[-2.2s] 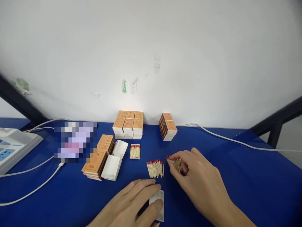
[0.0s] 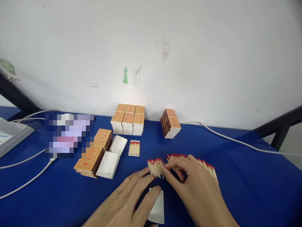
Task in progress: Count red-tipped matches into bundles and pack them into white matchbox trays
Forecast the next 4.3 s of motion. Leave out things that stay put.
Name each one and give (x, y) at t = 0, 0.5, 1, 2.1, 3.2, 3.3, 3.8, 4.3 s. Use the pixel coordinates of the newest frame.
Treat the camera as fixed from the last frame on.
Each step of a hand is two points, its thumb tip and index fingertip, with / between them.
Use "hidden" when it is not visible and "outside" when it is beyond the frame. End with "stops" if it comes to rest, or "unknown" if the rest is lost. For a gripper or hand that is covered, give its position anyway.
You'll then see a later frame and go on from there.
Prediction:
left hand: (144, 207)/(158, 188) (156, 217)/(158, 185) (149, 204)/(158, 184) (147, 203)/(153, 178) (149, 209)/(154, 185) (149, 210)/(155, 185) (146, 208)/(155, 186) (148, 208)/(155, 185)
right hand: (164, 166)/(167, 177) (164, 166)/(168, 178) (164, 162)/(169, 176) (165, 172)/(168, 183) (176, 165)/(178, 180) (175, 165)/(177, 180) (177, 165)/(179, 173) (177, 163)/(177, 171)

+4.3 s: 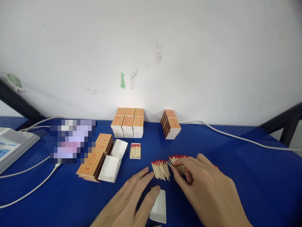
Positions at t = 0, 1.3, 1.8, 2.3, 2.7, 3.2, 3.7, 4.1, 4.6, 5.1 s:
left hand: (151, 211)/(157, 188) (149, 209)/(158, 187) (158, 219)/(158, 187) (162, 221)/(158, 187) (158, 217)/(158, 187) (161, 218)/(157, 186) (157, 213)/(157, 186) (158, 219)/(156, 187) (152, 211)/(156, 187) (151, 210)/(157, 186)

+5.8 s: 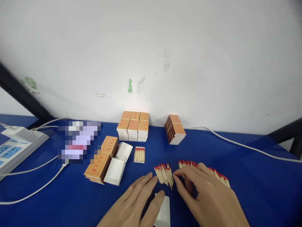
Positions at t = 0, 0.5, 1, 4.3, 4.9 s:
white matchbox tray: (163, 211) (163, 211) (163, 211) hidden (161, 224)
left hand: (152, 211)/(162, 192) (157, 214)/(160, 189) (163, 225)/(161, 191) unknown
right hand: (181, 173)/(179, 181) (176, 175)/(176, 177) (173, 178)/(173, 178) (172, 179)/(160, 175) (168, 180)/(159, 179)

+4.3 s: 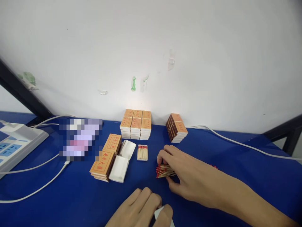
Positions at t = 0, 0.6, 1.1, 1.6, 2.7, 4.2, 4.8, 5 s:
white matchbox tray: hidden (166, 218) (164, 219) (163, 219) (160, 206) (164, 204) stops
bundle of red-tipped matches: (165, 171) (163, 172) (165, 171) (166, 169) (162, 205) (164, 205) stops
single red-tipped match: hidden hidden hidden hidden hidden hidden (185, 209) (174, 204)
right hand: (175, 176)/(163, 172) (170, 176)/(162, 176) (172, 174)/(163, 175) (173, 171)/(163, 172) (172, 207)/(171, 217) (174, 219)/(169, 203) (191, 209)/(191, 213) (183, 201)/(182, 209)

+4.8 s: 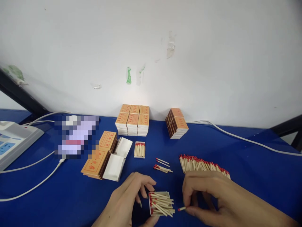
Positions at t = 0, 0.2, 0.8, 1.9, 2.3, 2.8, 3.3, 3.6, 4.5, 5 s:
white matchbox tray: (160, 204) (160, 204) (159, 202) (162, 203) (162, 205) (162, 201) (161, 202) (162, 203) (161, 194) (159, 196)
bundle of red-tipped matches: (161, 204) (161, 204) (161, 203) (162, 203) (163, 206) (162, 202) (161, 201) (162, 203) (161, 194) (159, 196)
single red-tipped match: (183, 208) (170, 204) hidden hidden hidden hidden hidden hidden hidden hidden
left hand: (148, 209)/(156, 186) (149, 210)/(157, 187) (148, 206)/(155, 192) (154, 208)/(161, 198) (154, 209)/(162, 201) (154, 204)/(157, 195) (154, 205)/(159, 195) (152, 205)/(158, 195) (155, 194)/(156, 175) (159, 194)/(155, 177)
right hand: (189, 207)/(188, 213) (181, 201)/(178, 210) (167, 213)/(161, 198) (168, 215)/(165, 207) (161, 225)/(162, 211) (165, 209)/(164, 209) (164, 202)/(159, 197) (165, 199)/(160, 191) (167, 205)/(160, 185) (165, 207)/(159, 192)

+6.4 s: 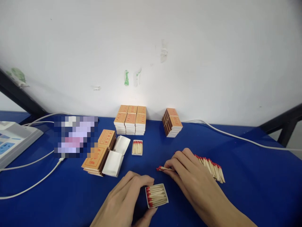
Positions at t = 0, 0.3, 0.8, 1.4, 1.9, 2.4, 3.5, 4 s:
small bunch of red-tipped matches: (164, 169) (165, 175) (160, 191) hidden hidden hidden hidden hidden
single red-tipped match: hidden (162, 170) (162, 170) (162, 170) (162, 170) (162, 170) hidden (160, 191)
left hand: (144, 200)/(154, 183) (146, 197)/(153, 178) (146, 199)/(155, 181) (147, 200)/(154, 181) (146, 201)/(154, 182) (146, 200)/(155, 182) (147, 199)/(150, 172) (150, 198)/(152, 172)
right hand: (168, 167)/(164, 170) (169, 172)/(167, 178) (161, 189)/(160, 197) (161, 194)/(160, 194) (164, 189)/(160, 196) (163, 189)/(161, 195) (169, 183)/(164, 184) (166, 189)/(165, 193)

